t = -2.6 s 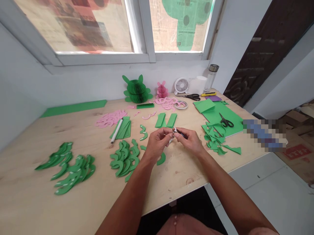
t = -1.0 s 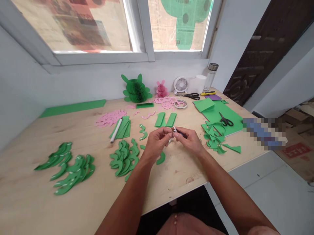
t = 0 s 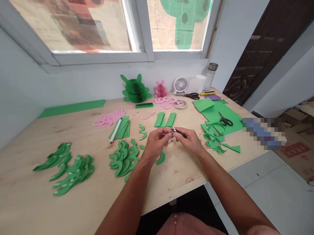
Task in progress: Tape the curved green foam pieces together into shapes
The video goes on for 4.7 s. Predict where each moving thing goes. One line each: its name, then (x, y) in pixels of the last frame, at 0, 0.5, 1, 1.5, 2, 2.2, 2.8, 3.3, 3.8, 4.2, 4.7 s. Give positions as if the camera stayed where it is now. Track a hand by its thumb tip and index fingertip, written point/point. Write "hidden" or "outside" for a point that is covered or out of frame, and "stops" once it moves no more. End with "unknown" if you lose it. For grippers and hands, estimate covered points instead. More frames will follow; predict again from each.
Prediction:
thin white tape roll: (171, 136) (171, 136) (171, 136) (171, 136) (171, 136) (172, 136) (173, 133) (179, 130) (181, 129) (180, 132) (180, 132)
light blue utility knife: (180, 133) (180, 133) (180, 133) (180, 133) (181, 133) (183, 131) (189, 128) (191, 126) (191, 126) (184, 130) (174, 138)
left hand: (174, 134)/(173, 136) (175, 134)/(173, 136) (175, 134)/(174, 135) (175, 134)/(173, 135) (175, 134)/(174, 136) (175, 134)/(174, 137) (179, 132)/(180, 131) (189, 135)/(191, 136) (194, 134)/(196, 134) (170, 133)/(173, 131) (164, 134)/(166, 134)
right hand: (174, 135)/(168, 129) (174, 134)/(168, 129) (175, 134)/(168, 129) (174, 134)/(169, 130) (175, 134)/(170, 131) (176, 132)/(172, 130) (183, 127)/(183, 121) (186, 126)/(186, 119) (186, 126)/(186, 119) (179, 131)/(178, 123) (170, 141)/(168, 134)

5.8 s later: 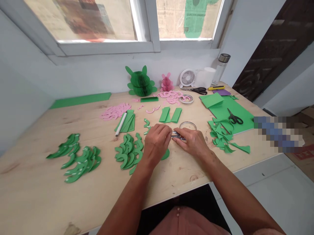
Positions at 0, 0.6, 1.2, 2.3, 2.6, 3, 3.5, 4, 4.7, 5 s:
light blue utility knife: (179, 136) (180, 134) (189, 126) (189, 130) (196, 133) (204, 138) stops
small white piece of tape: (171, 132) (171, 129) (168, 129) (162, 127) (165, 128) (174, 133) (175, 135) (176, 136) (179, 133) (178, 134)
left hand: (171, 133)/(172, 136) (169, 130)/(169, 132) (169, 129)/(168, 131) (161, 126)/(161, 128) (166, 128)/(165, 130) (173, 133)/(172, 135) (176, 135)/(175, 138) (176, 135)/(176, 138) (158, 133)/(161, 132) (159, 139)/(161, 140)
right hand: (174, 140)/(174, 133) (175, 137)/(175, 130) (185, 128)/(188, 127) (186, 131)/(188, 130) (186, 128)/(185, 128) (177, 133)/(176, 133) (178, 136)/(178, 138) (177, 136)/(178, 139) (179, 134)/(179, 136) (178, 135)/(179, 136)

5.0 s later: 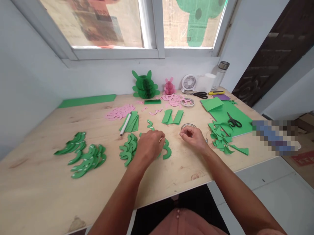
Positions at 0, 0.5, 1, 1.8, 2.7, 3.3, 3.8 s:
small white piece of tape: (180, 134) (179, 135) (176, 135) (163, 127) stops
left hand: (162, 139)/(164, 140) (166, 146)/(164, 145) (163, 147)/(163, 147) (161, 146)/(162, 145) (159, 145)/(162, 145) (158, 144)/(163, 142) (160, 144)/(164, 141)
right hand: (180, 135)/(181, 136) (180, 136)/(180, 137) (177, 136)/(178, 138) (164, 129)/(167, 130) stops

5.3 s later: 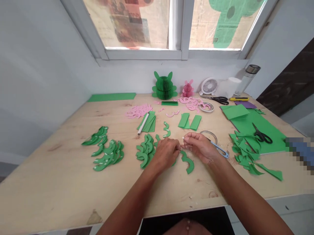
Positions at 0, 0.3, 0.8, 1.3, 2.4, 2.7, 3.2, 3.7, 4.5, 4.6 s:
wavy green foam piece: (187, 161) (189, 158) (189, 155) (187, 156) (189, 149) (188, 149) (185, 150) (183, 151) (178, 150) (178, 150)
left hand: (175, 152)/(179, 153) (175, 151)/(180, 152) (177, 145)/(180, 141) (180, 144)/(180, 136) (187, 145)/(184, 136) (189, 145)/(185, 136) (185, 148)/(186, 137) (188, 143)/(185, 137) (183, 142)/(183, 139) (183, 142)/(183, 140)

